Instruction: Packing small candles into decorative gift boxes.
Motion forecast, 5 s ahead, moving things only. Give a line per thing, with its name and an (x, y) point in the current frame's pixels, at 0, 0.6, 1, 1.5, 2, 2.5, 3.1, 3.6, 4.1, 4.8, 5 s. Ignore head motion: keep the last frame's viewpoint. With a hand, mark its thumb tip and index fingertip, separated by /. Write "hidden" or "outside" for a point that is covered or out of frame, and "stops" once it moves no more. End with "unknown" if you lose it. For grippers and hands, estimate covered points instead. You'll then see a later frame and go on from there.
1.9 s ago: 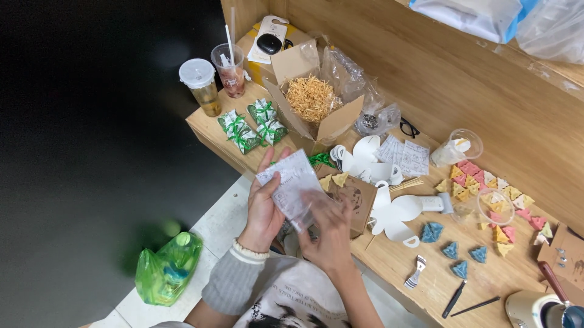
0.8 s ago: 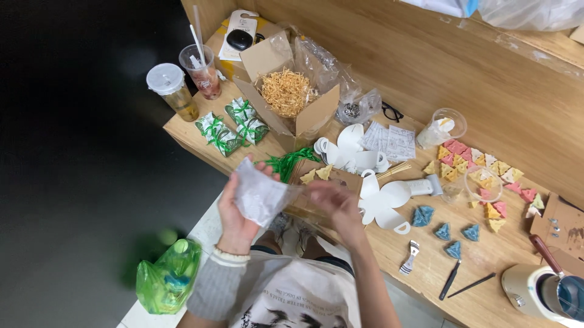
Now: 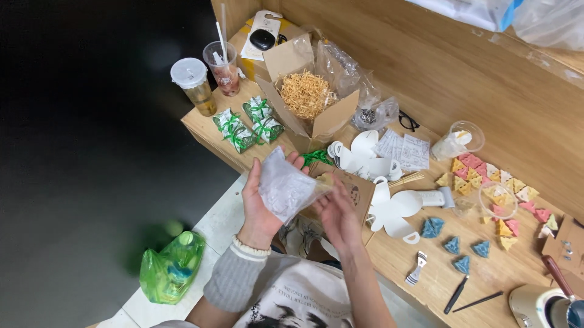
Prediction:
small translucent printed bag: (287, 188) (298, 186) (304, 185) (317, 204) (309, 194) (310, 200) (301, 190) (315, 183) (318, 199) (311, 197) (320, 186)
yellow triangular candle: (324, 184) (306, 197) (302, 186) (321, 213) (304, 204) (298, 200) (291, 189) (309, 189) (317, 208) (301, 216) (311, 202)
left hand: (253, 161)/(281, 148) (271, 168)/(293, 151) (289, 175)/(310, 158) (295, 195)/(310, 186) (296, 192)/(306, 179) (302, 199)/(306, 182) (303, 194)/(299, 179) (294, 186)/(298, 171) (301, 194)/(298, 156) (305, 181)/(304, 169) (304, 189)/(304, 172)
right hand: (333, 191)/(330, 174) (320, 204)/(324, 194) (341, 189)/(327, 173) (332, 186)/(329, 187) (334, 178)/(331, 175) (345, 180)/(338, 180) (332, 199)/(324, 197) (345, 185)/(339, 185) (341, 197)/(344, 176) (329, 191)/(325, 190) (340, 185)/(335, 188)

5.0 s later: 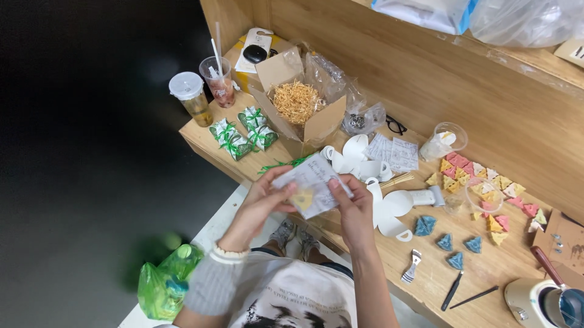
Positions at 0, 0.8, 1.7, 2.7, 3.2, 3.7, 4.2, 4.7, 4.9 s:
small translucent printed bag: (311, 186) (303, 198) (318, 218) (319, 219) (312, 213) (396, 234) (430, 203) (367, 199) (361, 199)
yellow triangular candle: (302, 198) (299, 206) (313, 211) (318, 215) (312, 201) (400, 230) (385, 217) (361, 196) (355, 198)
green and white petal-fold gift box: (390, 210) (390, 210) (390, 210) (390, 210) (390, 210) (384, 208) (397, 189) (325, 172) (311, 185)
left hand: (296, 189)/(296, 174) (285, 173)/(313, 170) (321, 213)/(319, 178) (322, 220)/(320, 180) (313, 210)/(310, 196) (306, 214)/(308, 207) (323, 206)/(318, 170) (313, 202)/(315, 182) (292, 187)/(298, 179)
right hand: (330, 183)/(326, 187) (317, 180)/(303, 182) (326, 184)/(323, 193) (322, 194)/(318, 193) (309, 220)/(309, 207) (395, 231)/(396, 234) (420, 203)/(422, 197) (355, 202)/(369, 195) (350, 205)/(366, 197)

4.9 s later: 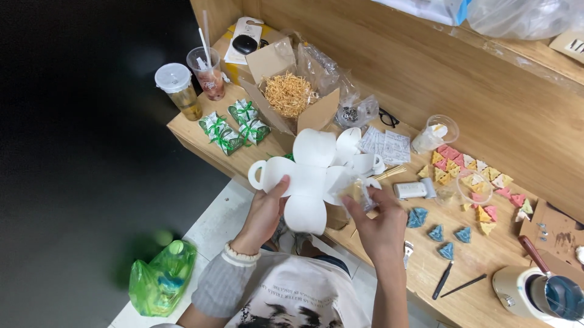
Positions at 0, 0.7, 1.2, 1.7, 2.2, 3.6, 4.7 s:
small translucent printed bag: (358, 194) (315, 196) (311, 194) hidden hidden hidden hidden
yellow triangular candle: (352, 192) (310, 193) (306, 194) hidden hidden hidden hidden
green and white petal-fold gift box: (308, 180) (312, 193) (312, 189) (316, 185) (325, 205) (328, 207) (337, 195)
left hand: (288, 182)/(293, 173) (303, 193)/(296, 176) (298, 194)/(293, 168) (302, 187)/(303, 176) (312, 198)/(317, 188) (319, 202)/(316, 197) (298, 202)/(297, 196)
right hand: (347, 200)/(363, 191) (349, 198)/(365, 178) (337, 193)/(325, 178) (323, 196)/(340, 169) (353, 196)/(334, 170) (339, 203)/(338, 196) (358, 182)/(348, 177)

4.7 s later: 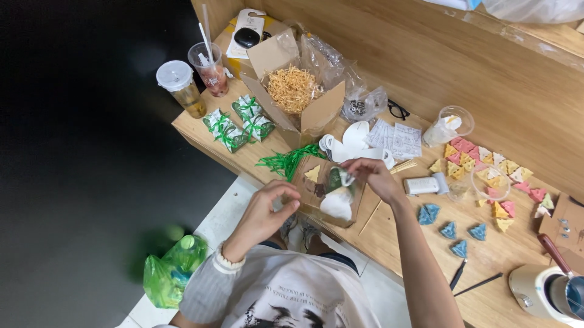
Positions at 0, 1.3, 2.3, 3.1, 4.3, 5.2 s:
clump of shredded paper filler: hidden hidden (295, 62) (325, 46) (353, 41) (272, 123)
left hand: (296, 201)/(296, 196) (246, 103)/(247, 96) (279, 67)/(283, 61) (266, 78)/(269, 66) (297, 83)/(301, 81) (272, 109)/(295, 93)
right hand: (360, 178)/(350, 173) (277, 88)/(272, 82) (296, 57)/(301, 59) (343, 17)/(331, 27) (362, 17)/(363, 29) (271, 133)/(272, 106)

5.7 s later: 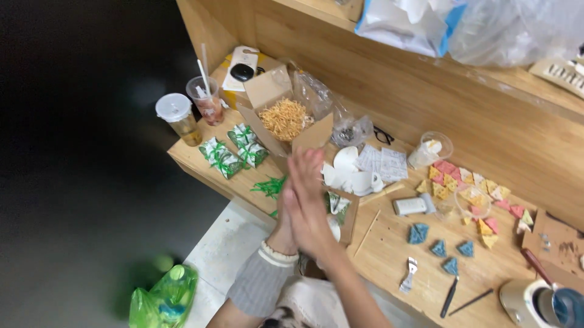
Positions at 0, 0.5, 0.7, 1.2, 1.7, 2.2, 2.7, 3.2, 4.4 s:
green and white petal-fold gift box: (338, 211) (338, 211) (338, 211) (338, 211) (338, 211) (334, 215) (346, 211) (319, 210) (330, 201)
clump of shredded paper filler: (284, 179) (303, 203) (302, 201) (300, 196) (297, 192) (328, 201) (360, 211) (323, 207) hidden
left hand: (292, 165)/(307, 142) (294, 175)/(307, 177) (301, 173)/(309, 172) (268, 165)/(302, 150) (278, 171)/(302, 152) (328, 221)/(336, 189) (341, 216)/(343, 179) (322, 205)/(320, 174) (291, 177)/(288, 162)
right hand: (292, 183)/(293, 149) (329, 180)/(337, 149) (310, 180)/(315, 156) (287, 209)/(281, 172) (302, 216)/(296, 198) (404, 203)/(393, 219) (361, 222)/(373, 205) (338, 217)/(334, 200) (298, 125)/(290, 120)

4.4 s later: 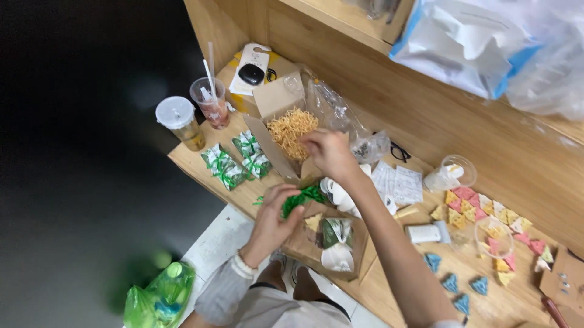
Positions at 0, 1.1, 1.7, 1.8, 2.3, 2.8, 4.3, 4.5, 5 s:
clump of shredded paper filler: hidden (312, 115) (328, 97) (331, 100) (325, 105) (317, 115) (320, 115) (308, 117) (336, 199)
left hand: (301, 209)/(299, 192) (315, 132)/(311, 105) (290, 131)/(290, 134) (291, 131)/(292, 134) (299, 129)/(299, 126) (287, 120)/(288, 119) (300, 102)/(308, 105) (296, 125)/(300, 120) (332, 225)/(339, 210)
right hand: (312, 149)/(303, 143) (309, 116)/(311, 102) (339, 86)/(334, 89) (346, 85)/(338, 86) (349, 83)/(338, 88) (320, 119)/(324, 116) (339, 93)/(333, 89) (312, 121)/(310, 107) (351, 178)/(332, 178)

